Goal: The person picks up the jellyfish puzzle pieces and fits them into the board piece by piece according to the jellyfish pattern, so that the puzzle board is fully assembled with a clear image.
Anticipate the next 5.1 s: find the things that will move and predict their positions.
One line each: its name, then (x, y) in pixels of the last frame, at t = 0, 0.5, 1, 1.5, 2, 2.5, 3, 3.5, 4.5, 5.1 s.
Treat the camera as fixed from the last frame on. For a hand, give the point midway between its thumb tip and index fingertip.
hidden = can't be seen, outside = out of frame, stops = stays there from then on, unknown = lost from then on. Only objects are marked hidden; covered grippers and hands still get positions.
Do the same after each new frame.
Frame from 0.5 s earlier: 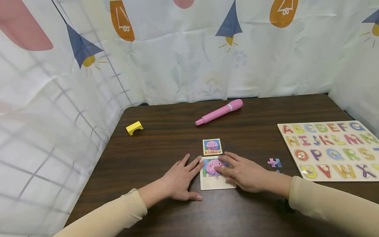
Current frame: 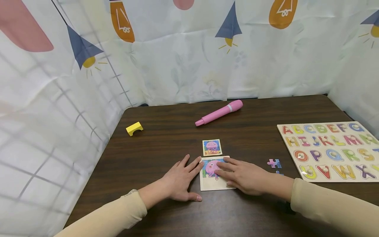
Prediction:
pink and blue puzzle piece: (274, 163) (274, 163) (274, 163) (274, 163) (274, 162) (273, 161) (265, 155) (235, 165) (226, 171) (226, 172)
right hand: (216, 180) (216, 181) (231, 166) (263, 160) (272, 165) (270, 162) (262, 154) (233, 167) (223, 174) (224, 180)

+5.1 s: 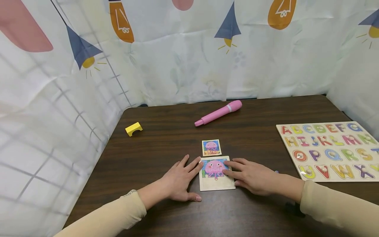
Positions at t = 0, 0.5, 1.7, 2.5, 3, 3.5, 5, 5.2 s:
yellow and blue corner puzzle piece: (248, 177) (248, 177) (248, 177) (248, 177) (247, 177) (245, 175) (236, 165) (232, 165)
right hand: (224, 180) (226, 179) (226, 178) (237, 169) (243, 179) (242, 180) (233, 167) (228, 168)

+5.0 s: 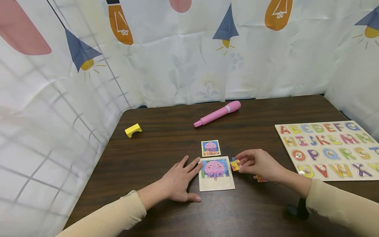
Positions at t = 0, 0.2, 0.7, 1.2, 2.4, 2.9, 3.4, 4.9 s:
yellow and blue corner puzzle piece: (235, 165) (231, 165) (214, 179) (207, 182) stops
right hand: (232, 168) (227, 168) (211, 182) (204, 187) (204, 186) (206, 183) (205, 191) (207, 191)

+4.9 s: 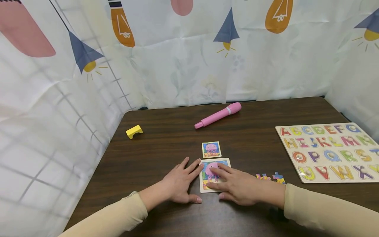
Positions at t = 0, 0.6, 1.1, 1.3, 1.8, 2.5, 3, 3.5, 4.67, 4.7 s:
pink and orange edge puzzle piece: (263, 177) (262, 178) (261, 179) (261, 179) (261, 179) (240, 170) (222, 180) (217, 184) stops
right hand: (207, 193) (230, 175) (254, 180) (257, 182) (258, 180) (236, 173) (219, 182) (213, 188) (218, 192) (218, 192)

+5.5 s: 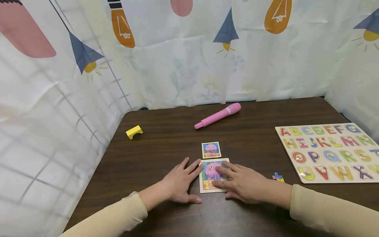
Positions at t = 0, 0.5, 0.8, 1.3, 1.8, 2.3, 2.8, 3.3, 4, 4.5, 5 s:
blue, purple and yellow corner puzzle piece: (278, 178) (278, 178) (278, 178) (278, 178) (278, 179) (278, 179) (277, 178) (277, 177) (245, 171) (227, 183) (226, 184)
right hand: (213, 192) (215, 189) (212, 186) (212, 183) (242, 170) (273, 179) (275, 184) (274, 181) (242, 174) (224, 185) (222, 187)

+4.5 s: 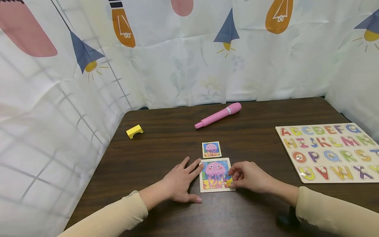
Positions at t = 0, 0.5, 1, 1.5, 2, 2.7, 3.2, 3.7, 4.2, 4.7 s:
right hand: (225, 185) (223, 187) (224, 186) (225, 190) (223, 188) (223, 188) (224, 188) (225, 187) (210, 187) (212, 185)

